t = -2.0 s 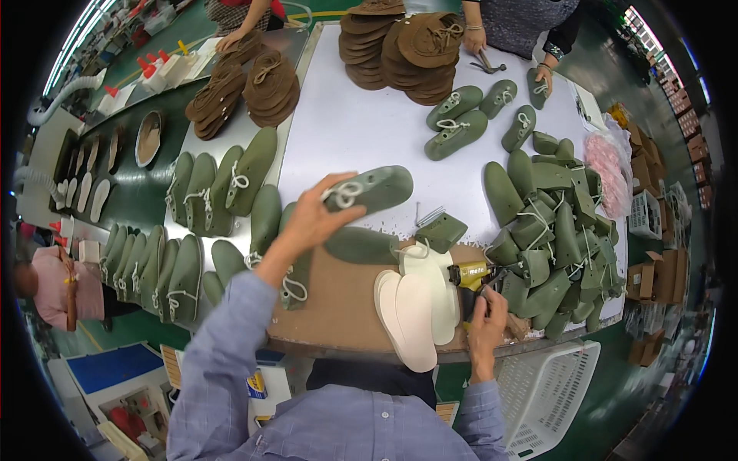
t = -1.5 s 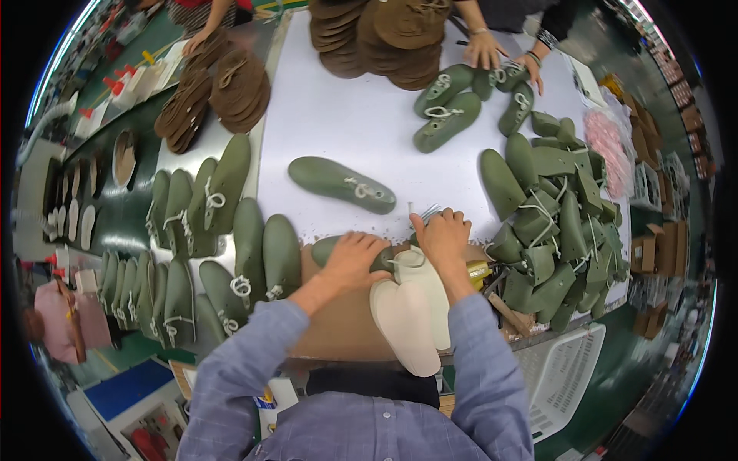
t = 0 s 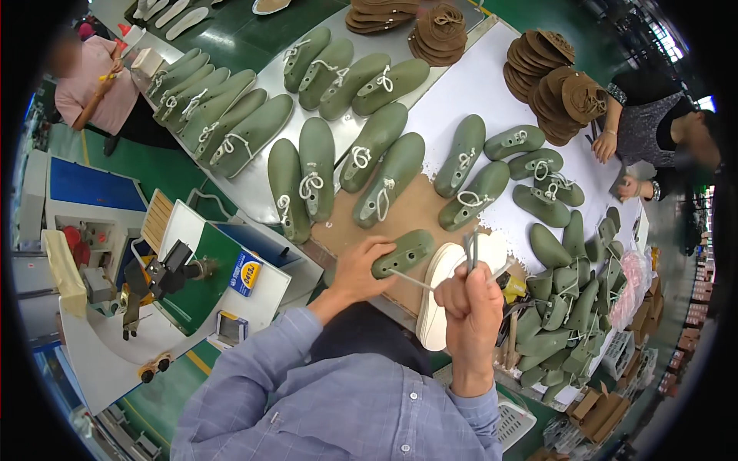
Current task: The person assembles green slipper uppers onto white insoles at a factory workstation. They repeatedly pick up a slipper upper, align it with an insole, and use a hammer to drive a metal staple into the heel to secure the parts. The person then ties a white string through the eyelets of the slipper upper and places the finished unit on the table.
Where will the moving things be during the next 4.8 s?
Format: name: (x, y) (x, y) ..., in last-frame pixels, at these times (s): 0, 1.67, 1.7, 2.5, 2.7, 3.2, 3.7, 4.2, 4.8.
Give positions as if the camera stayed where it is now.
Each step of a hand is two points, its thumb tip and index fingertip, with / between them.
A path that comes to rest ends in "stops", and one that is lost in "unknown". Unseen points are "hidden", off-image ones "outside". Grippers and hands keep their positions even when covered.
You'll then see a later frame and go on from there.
green shoe last with white string: (398, 255) (342, 249) stops
hammer with wooden handle: (512, 328) (512, 328) (512, 328) (487, 329) (406, 320) (425, 298) (413, 300) (412, 304) (508, 333)
left hand: (395, 273)/(393, 247) (379, 318)/(380, 309) (378, 317)/(377, 308) (369, 306)/(371, 313) (373, 307)/(372, 311) (370, 299)/(372, 306) (373, 302)/(371, 308) (375, 303)/(373, 309) (392, 322)/(388, 323)
right hand: (474, 274)/(455, 274) (394, 313)/(389, 315) (394, 313)/(390, 313) (471, 361)/(478, 342) (414, 338)/(410, 327) (421, 329)/(418, 312) (410, 333)/(406, 319) (412, 337)/(410, 323) (446, 325)/(436, 310)

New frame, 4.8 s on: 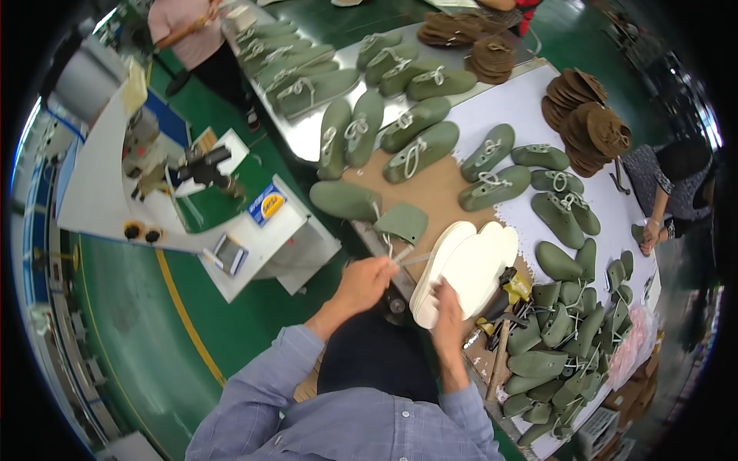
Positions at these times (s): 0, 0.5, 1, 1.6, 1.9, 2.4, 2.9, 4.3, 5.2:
green shoe last with white string: (488, 152) (488, 152) (488, 152) (488, 152) (488, 152) (488, 152) (488, 152) (488, 152) (497, 112)
green shoe last with white string: (495, 188) (495, 188) (495, 188) (495, 188) (495, 188) (495, 188) (495, 188) (495, 188) (512, 139)
green shoe last with white string: (360, 207) (384, 218) (405, 223) (400, 215) (398, 215) (398, 218) (400, 217) (421, 170) (507, 190)
hammer with wooden handle: (502, 346) (502, 346) (502, 346) (502, 346) (502, 346) (502, 351) (488, 247) (503, 328) (502, 335)
left hand: (393, 267)/(389, 273) (398, 221)/(404, 191) (419, 234)/(426, 213) (414, 231)/(421, 210) (416, 228)/(422, 207) (413, 229)/(417, 209) (410, 230)/(417, 210) (428, 150)/(431, 149) (484, 175)/(488, 173)
right hand: (446, 291)/(439, 280) (429, 185)/(423, 183) (403, 183)/(404, 179) (431, 220)/(433, 220) (428, 229)/(438, 204) (496, 358)/(510, 349) (475, 251)/(488, 240) (497, 330)/(508, 328) (478, 196)/(499, 190)

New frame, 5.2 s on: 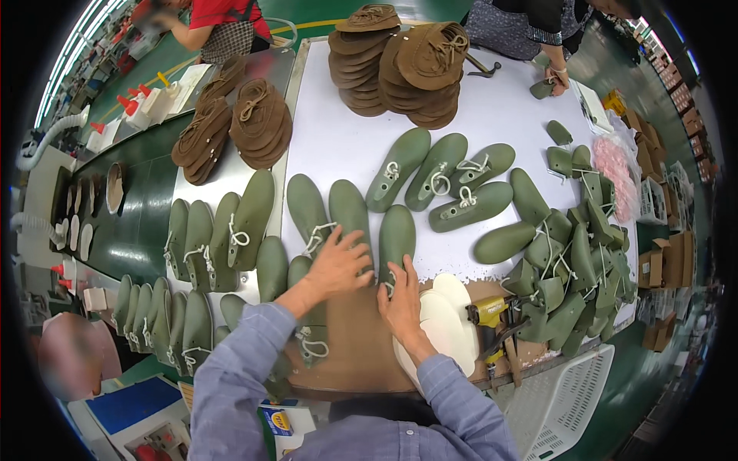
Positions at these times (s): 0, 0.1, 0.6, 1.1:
green shoe last with white string: (309, 214) (303, 209) (303, 198) (303, 198)
green shoe last with white string: (351, 225) (342, 219) (344, 201) (344, 201)
green shoe last with white string: (397, 244) (394, 248) (390, 229) (395, 220)
green shoe last with white string: (398, 168) (398, 168) (372, 165) (362, 197)
left hand: (366, 273)/(366, 261) (357, 258)/(353, 247) (367, 187)/(371, 160) (375, 229)/(369, 199)
right hand: (381, 289)/(391, 265) (384, 294)/(391, 271) (377, 268)/(385, 247) (427, 172)/(444, 151)

